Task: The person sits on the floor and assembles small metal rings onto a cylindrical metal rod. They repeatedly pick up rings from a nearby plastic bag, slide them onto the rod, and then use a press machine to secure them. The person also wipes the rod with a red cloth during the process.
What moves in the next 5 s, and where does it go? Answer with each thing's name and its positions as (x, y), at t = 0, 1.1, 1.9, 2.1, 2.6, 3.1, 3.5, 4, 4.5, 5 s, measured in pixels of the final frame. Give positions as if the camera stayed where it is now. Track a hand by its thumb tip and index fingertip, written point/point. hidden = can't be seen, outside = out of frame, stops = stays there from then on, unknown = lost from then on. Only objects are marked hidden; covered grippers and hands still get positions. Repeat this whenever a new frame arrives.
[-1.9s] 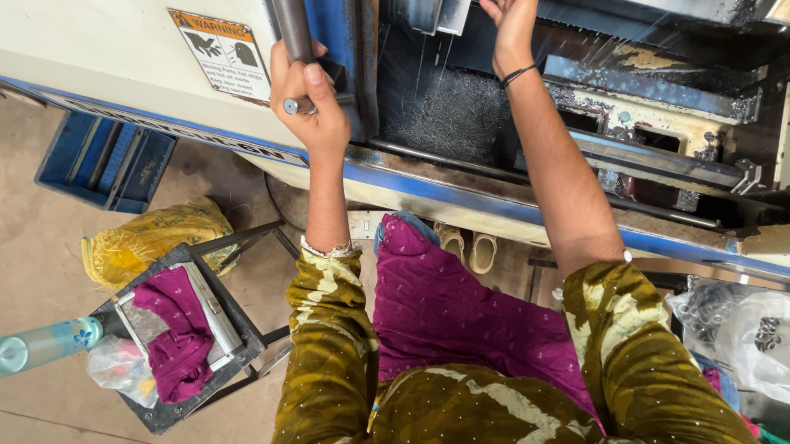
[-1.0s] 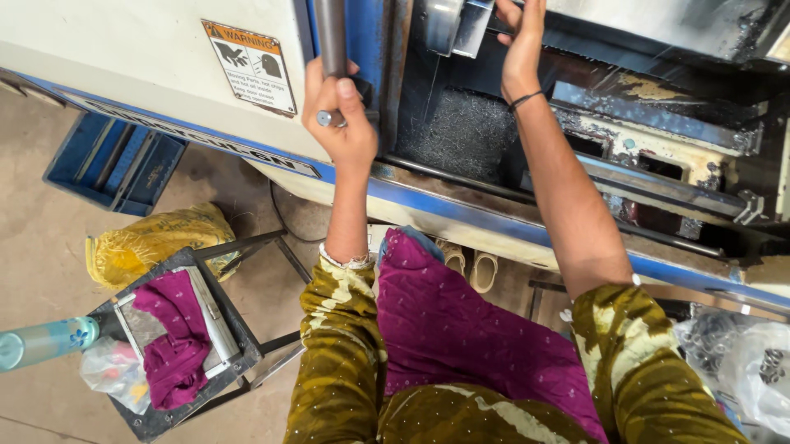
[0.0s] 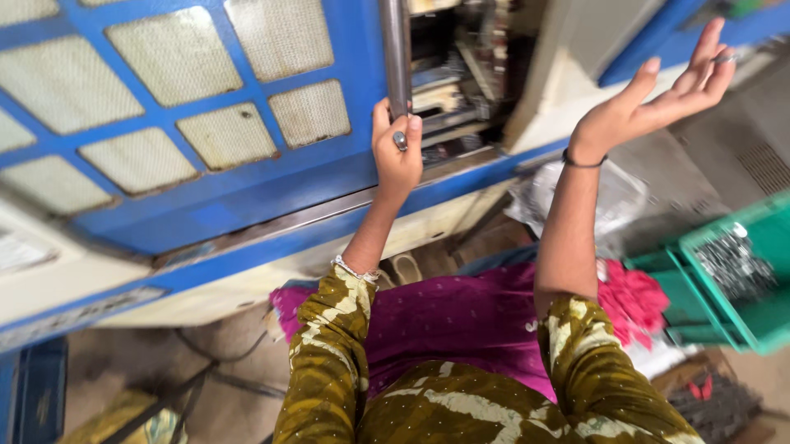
blue sliding machine door: (210, 111) (303, 80) (355, 148) stops
cylindrical metal rod: (401, 141) (535, 99) (573, 288) (579, 291) (583, 292) (581, 293) (581, 294) (583, 294) (523, 271) (423, 299)
small metal ring: (725, 57) (600, 171) hidden hidden hidden hidden (612, 320) (607, 298) (601, 272) (428, 264)
red cloth: (630, 300) (630, 300) (618, 307) (619, 309) (616, 306) (619, 309) (624, 317) (614, 311) (634, 314) (634, 314)
left hand: (417, 118)/(417, 132) (559, 81)/(550, 91) (585, 262)/(602, 281) (592, 267)/(608, 286) (595, 268)/(610, 284) (595, 271)/(608, 287) (596, 273)/(609, 289) (598, 272)/(612, 290) (530, 248)/(539, 256) (405, 287)/(420, 276)
right hand: (649, 64)/(721, 58) (568, 177)/(602, 168) (599, 318)/(607, 322) (602, 317)/(616, 314) (601, 308)/(608, 314) (603, 308)/(611, 312) (611, 327)/(612, 331) (610, 325)/(617, 325) (603, 281)/(601, 279) (434, 263)/(434, 258)

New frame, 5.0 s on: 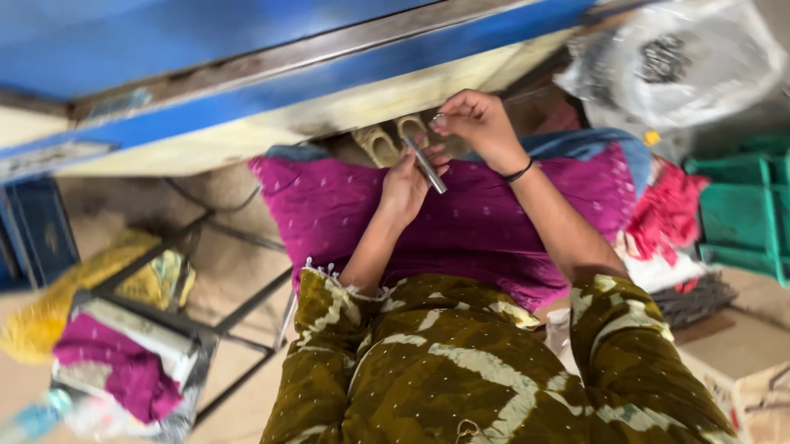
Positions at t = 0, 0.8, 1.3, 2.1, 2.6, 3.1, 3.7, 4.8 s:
cylindrical metal rod: (426, 164) (412, 160) (417, 157) (409, 157) (412, 161) stops
small metal ring: (438, 120) (425, 123) (420, 133) (421, 138) (412, 148) stops
left hand: (405, 147)/(426, 135) (407, 149)/(421, 149) (413, 151)/(421, 152) (426, 155)/(417, 160) (425, 162)/(422, 153) (426, 165)/(422, 153) stops
right hand: (446, 119)/(446, 112) (431, 120)/(430, 118) (425, 137)/(427, 130) (423, 146)/(416, 130) (412, 159)/(410, 142) stops

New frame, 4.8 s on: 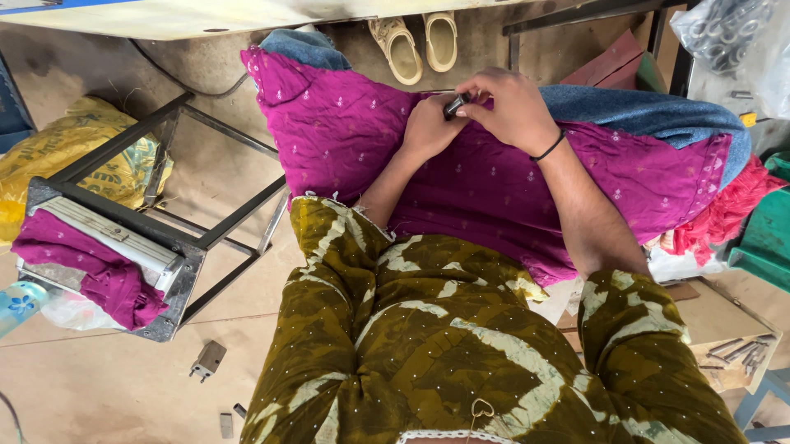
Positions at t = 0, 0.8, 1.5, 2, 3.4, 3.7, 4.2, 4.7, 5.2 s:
cylindrical metal rod: (454, 106) (467, 93) (459, 111) (459, 113) (472, 95) (471, 91) (467, 96) stops
small metal ring: (465, 97) (478, 80) (480, 80) (480, 83) stops
left hand: (470, 113)/(464, 102) (471, 98)/(472, 90) (464, 87)/(484, 101) (464, 87)/(484, 108) (469, 93)/(476, 103) (466, 93)/(468, 97) (470, 99)/(469, 89) (471, 100)/(472, 93) (462, 88)/(479, 101)
right hand: (461, 113)/(461, 91) (486, 86)/(475, 67) (487, 80)/(481, 72) (484, 92)/(470, 77) (484, 99)/(470, 77) (478, 99)/(473, 75) (481, 99)/(476, 81) (480, 100)/(477, 81) (490, 62)/(480, 63)

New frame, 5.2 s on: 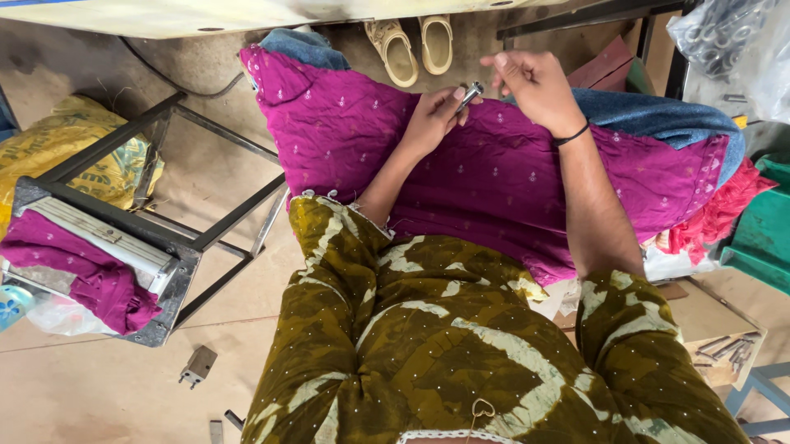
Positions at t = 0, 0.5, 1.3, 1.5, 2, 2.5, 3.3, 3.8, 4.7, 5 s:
cylindrical metal rod: (467, 99) (468, 105) (467, 109) (466, 111) (457, 115) (449, 109) (466, 112) (487, 133) (486, 122) (419, 108)
small metal ring: (476, 89) (475, 98) (472, 105) (471, 107) (463, 110) (455, 103) (466, 109) hidden hidden hidden
left hand: (461, 90)/(477, 103) (462, 99)/(467, 111) (464, 101)/(468, 117) (462, 99)/(464, 118) (450, 95)/(459, 125) (434, 91)/(449, 127) (458, 104)/(475, 112) (507, 115)/(493, 106) (472, 96)/(486, 108) (398, 86)/(419, 92)
right hand: (490, 65)/(479, 65) (477, 106)/(473, 90) (477, 112)/(471, 97) (476, 115)/(470, 99) (468, 118)/(465, 101) (480, 95)/(478, 61) (484, 103)/(448, 79) (527, 113)/(489, 88) (538, 129)/(521, 104) (449, 101)/(431, 80)

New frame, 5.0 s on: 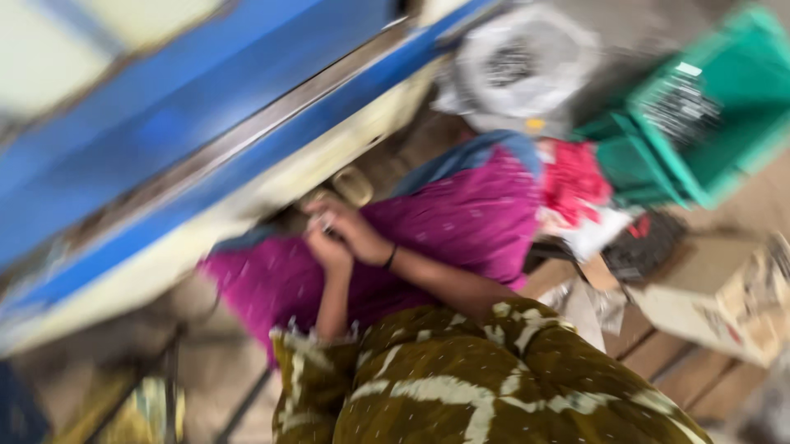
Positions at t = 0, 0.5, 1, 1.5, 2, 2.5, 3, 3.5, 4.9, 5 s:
cylindrical metal rod: (330, 229) (323, 235) (323, 242) (324, 237) (307, 226) (327, 220) (331, 226) stops
small metal ring: hidden (322, 234) (322, 241) (322, 235) (290, 221) (307, 228) (312, 232) stops
left hand: (315, 221)/(333, 216) (311, 235)/(329, 222) (305, 242)/(329, 226) (311, 233)/(328, 220) (283, 230)/(296, 217) (313, 238)/(302, 218) (315, 240)/(309, 225) stops
right hand: (332, 218)/(315, 212) (320, 226)/(306, 233) (319, 228)/(294, 225) (316, 226)/(298, 222) (313, 239)/(306, 217) (322, 230)/(327, 215) (320, 237)/(329, 224) (320, 237)/(330, 224) (327, 243)/(326, 231) (327, 243)/(325, 231)

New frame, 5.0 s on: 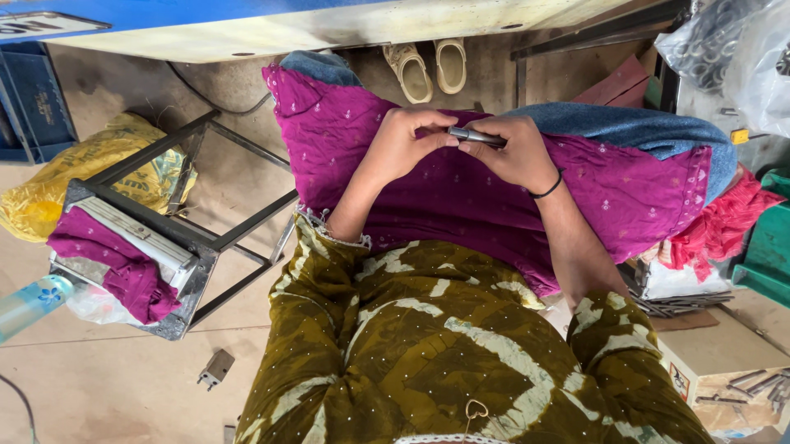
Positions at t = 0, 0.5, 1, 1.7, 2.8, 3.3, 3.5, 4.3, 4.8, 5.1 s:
cylindrical metal rod: (478, 137) (472, 139) (475, 136) (479, 146) (472, 140) (477, 139) (479, 136) (477, 136) (476, 134) (510, 103)
small metal ring: (451, 131) (459, 137) (457, 134) (459, 145) (465, 141) (466, 138) (459, 138) (452, 136) (431, 104) (418, 84)
left hand: (453, 139)/(454, 121) (458, 146)/(459, 124) (453, 146)/(460, 124) (454, 145)/(470, 135) (464, 155)/(461, 132) (450, 131)/(476, 131) (450, 131)/(468, 133) (444, 128)/(459, 130) (415, 120)/(431, 115) (404, 85)/(421, 69)
right hand: (460, 147)/(464, 132) (460, 148)/(465, 134) (470, 143)/(471, 133) (493, 129)/(484, 138) (488, 133)/(488, 133) (491, 127)/(489, 131) (493, 128)/(488, 132) (491, 124)/(485, 131) (500, 113)/(494, 127) (528, 94)/(523, 109)

